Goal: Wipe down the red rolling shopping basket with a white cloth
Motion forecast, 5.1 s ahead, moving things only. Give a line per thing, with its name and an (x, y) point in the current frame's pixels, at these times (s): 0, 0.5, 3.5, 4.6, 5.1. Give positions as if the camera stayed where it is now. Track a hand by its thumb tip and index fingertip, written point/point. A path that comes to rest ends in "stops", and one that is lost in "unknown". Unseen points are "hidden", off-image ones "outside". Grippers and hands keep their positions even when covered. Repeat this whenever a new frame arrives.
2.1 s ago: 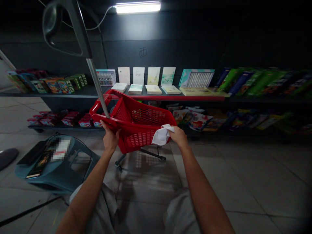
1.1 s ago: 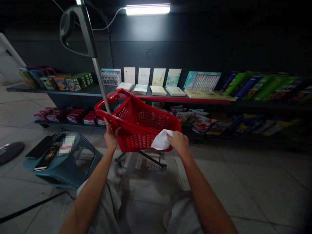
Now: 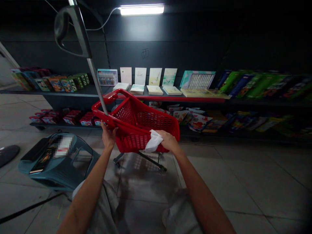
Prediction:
left hand: (117, 128)/(103, 121) (121, 129)/(114, 125) (129, 131)/(121, 123) stops

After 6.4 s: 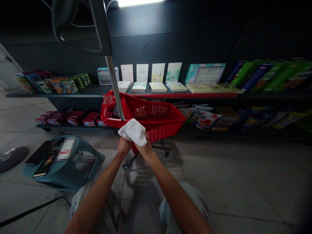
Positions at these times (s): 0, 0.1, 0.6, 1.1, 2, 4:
red rolling shopping basket: (142, 120) (143, 120) (143, 121) (142, 122) (140, 125) (145, 129)
white cloth: (133, 131) (136, 131) (148, 116) (155, 121) (158, 133) (132, 153)
left hand: (132, 138)/(131, 133) (132, 137)/(130, 131) (132, 136)/(124, 129) (129, 135)/(122, 131) (118, 135)/(114, 132) (127, 134)/(128, 124)
right hand: (134, 136)/(131, 130) (137, 134)/(135, 128) (147, 125)/(147, 120) (159, 125)/(156, 122) (161, 136)/(160, 133) (136, 157)/(135, 157)

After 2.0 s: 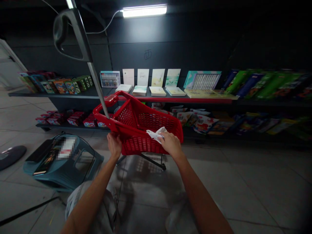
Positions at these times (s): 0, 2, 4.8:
red rolling shopping basket: (139, 126) (144, 130) (149, 138)
white cloth: (156, 135) (131, 153) (135, 147)
left hand: (118, 136)/(114, 132) (126, 135)/(128, 125) (131, 143)/(131, 132)
right hand: (159, 137)/(159, 134) (135, 156)/(134, 157) (136, 155)/(137, 151)

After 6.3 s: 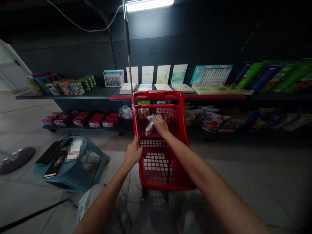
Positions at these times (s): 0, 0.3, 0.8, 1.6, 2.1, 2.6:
white cloth: (151, 124) (160, 109) (157, 121) (154, 115) (158, 118) (155, 132)
right hand: (155, 123)/(151, 120) (166, 113)/(163, 106) (163, 126)/(162, 117) (163, 116)/(161, 111) (160, 125)/(161, 117) (155, 124)/(157, 119)

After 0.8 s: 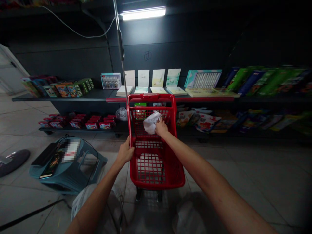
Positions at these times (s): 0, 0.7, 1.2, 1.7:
white cloth: (152, 122) (148, 117) (152, 120) (150, 133)
right hand: (157, 127)/(157, 119) (156, 118)/(155, 113) (154, 127)/(155, 119) (150, 126)/(151, 120)

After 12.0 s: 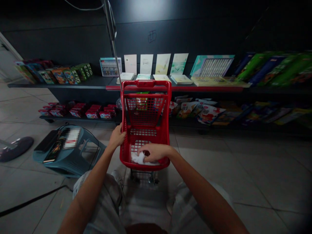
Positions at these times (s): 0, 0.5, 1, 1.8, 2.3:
white cloth: (141, 159) (147, 163) (144, 164) (147, 163) (158, 123)
right hand: (145, 163)/(139, 160) (153, 164)/(149, 163) (151, 165)/(143, 164) (152, 164)/(148, 160) (163, 128)/(160, 122)

